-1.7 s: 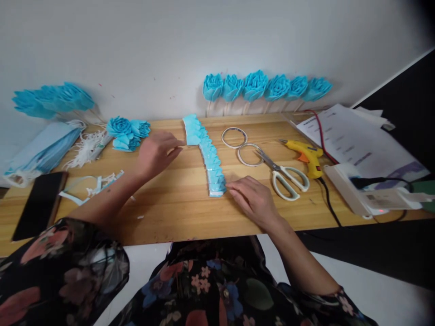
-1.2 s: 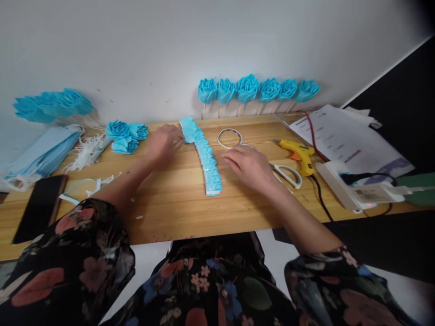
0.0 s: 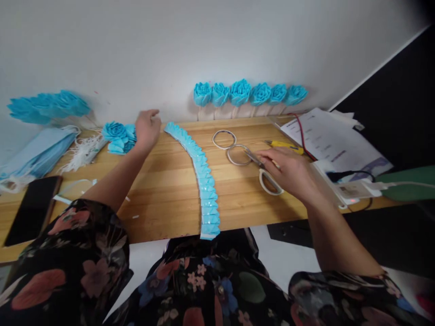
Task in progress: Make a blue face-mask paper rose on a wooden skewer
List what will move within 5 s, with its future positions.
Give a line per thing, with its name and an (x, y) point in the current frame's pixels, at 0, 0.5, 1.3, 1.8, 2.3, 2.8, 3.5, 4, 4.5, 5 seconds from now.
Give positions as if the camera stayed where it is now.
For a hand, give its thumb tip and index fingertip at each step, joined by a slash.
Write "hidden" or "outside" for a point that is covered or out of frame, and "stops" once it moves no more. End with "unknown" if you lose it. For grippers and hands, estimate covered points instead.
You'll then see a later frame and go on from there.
white-handled scissors: (262, 168) (267, 169) (293, 154) (227, 145) (223, 151) (224, 152) (250, 148) (253, 133) (236, 141) (252, 150)
thin white tape roll: (239, 155) (245, 155) (229, 126) (198, 121) (208, 125) (214, 133) (230, 136) (236, 133) (241, 131) (241, 131)
small piece of white tape: hidden hidden hidden hidden hidden hidden (221, 134) (222, 129) (224, 123) (211, 134)
left hand: (163, 119)/(164, 117) (231, 161)/(234, 164) (220, 137)/(219, 141) (191, 118)/(196, 133) (202, 131)/(204, 145) (208, 141)/(208, 152) (234, 145)/(229, 149) unknown
right hand: (261, 159)/(253, 157) (268, 174)/(264, 165) (279, 164)/(280, 146) (237, 152)/(218, 157) (231, 156)/(211, 158) (230, 154)/(211, 156) (252, 152)/(230, 153) (253, 132)/(238, 139) (235, 140)/(224, 139) (250, 149)/(252, 147)

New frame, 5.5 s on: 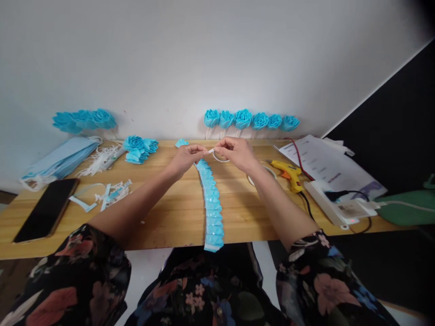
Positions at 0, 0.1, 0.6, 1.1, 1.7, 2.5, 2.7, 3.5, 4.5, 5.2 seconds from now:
small piece of white tape: (211, 150) (210, 148) (200, 126) (198, 134) (201, 129) (197, 132) (197, 133) (198, 133) hidden hidden
left hand: (211, 153)/(207, 157) (205, 148)/(203, 153) (174, 143)/(173, 148) (186, 138)/(186, 141) (197, 131)/(199, 134) (195, 132)/(198, 137) (196, 133)/(199, 137) (197, 130)/(198, 140) (198, 134)/(198, 140) (199, 137)/(198, 141)
right hand: (215, 148)/(216, 150) (215, 145)/(217, 149) (201, 124)/(203, 129) (201, 138)/(197, 125) (204, 127)/(204, 115) (201, 132)/(203, 134) (200, 133)/(203, 135) (202, 133)/(205, 135) (200, 130)/(202, 129) (204, 135)/(199, 127)

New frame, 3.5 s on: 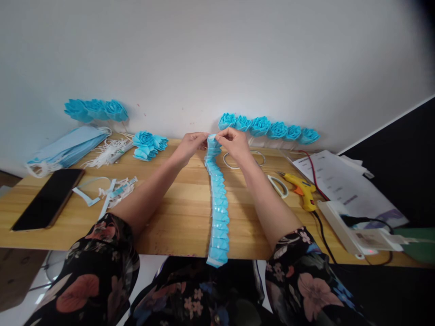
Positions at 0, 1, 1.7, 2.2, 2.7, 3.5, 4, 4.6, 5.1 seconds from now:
left hand: (211, 133)/(211, 143) (212, 137)/(211, 143) (212, 140)/(210, 144) stops
right hand: (216, 136)/(218, 139) (214, 134)/(216, 132) (217, 139)/(213, 129) (214, 142)/(209, 132) (217, 141)/(211, 133) stops

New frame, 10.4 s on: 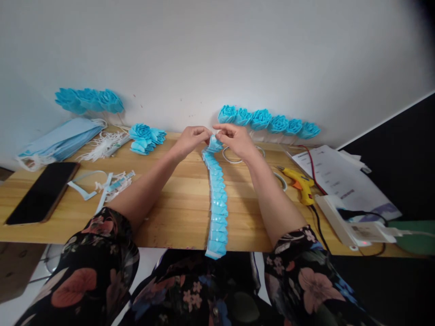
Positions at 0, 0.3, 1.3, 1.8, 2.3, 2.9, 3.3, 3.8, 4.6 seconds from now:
blue pleated face-mask strip: (217, 185) (218, 185) (218, 184) (219, 184) (217, 181) (214, 165) stops
left hand: (211, 136)/(211, 141) (212, 138)/(210, 142) (208, 132)/(207, 136) (209, 132)/(209, 134) (202, 128)/(200, 130) (202, 117)/(198, 122) (196, 125)/(197, 130) (183, 131)/(187, 126) (186, 136)/(189, 134)
right hand: (216, 136)/(211, 129) (213, 138)/(209, 131) (218, 131)/(215, 134) (218, 129)/(221, 133) (237, 124)/(232, 122) (246, 159)/(241, 159) (257, 155)/(253, 154) (314, 146)/(289, 143) (254, 157)/(251, 169)

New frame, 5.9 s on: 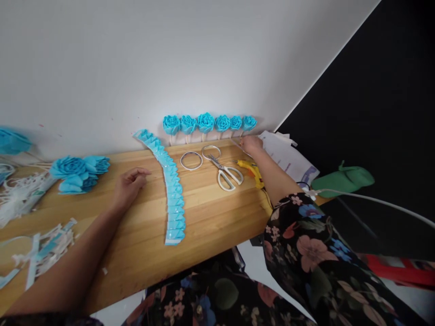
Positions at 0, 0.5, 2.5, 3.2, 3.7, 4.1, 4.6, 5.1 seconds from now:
wooden skewer: (237, 144) (237, 145) hidden (137, 176) (218, 146) (264, 129) (265, 128) hidden
white and purple printed paper sheets: (287, 158) (287, 158) (287, 158) (287, 158) (287, 158) (279, 159) (276, 160) (275, 160)
right hand: (243, 145)/(242, 144) (242, 142)/(243, 140) (230, 151)/(229, 150) (349, 224)/(342, 227) (296, 151)/(291, 144) (285, 157)/(290, 144) (285, 156)/(292, 142) (284, 157)/(292, 150)

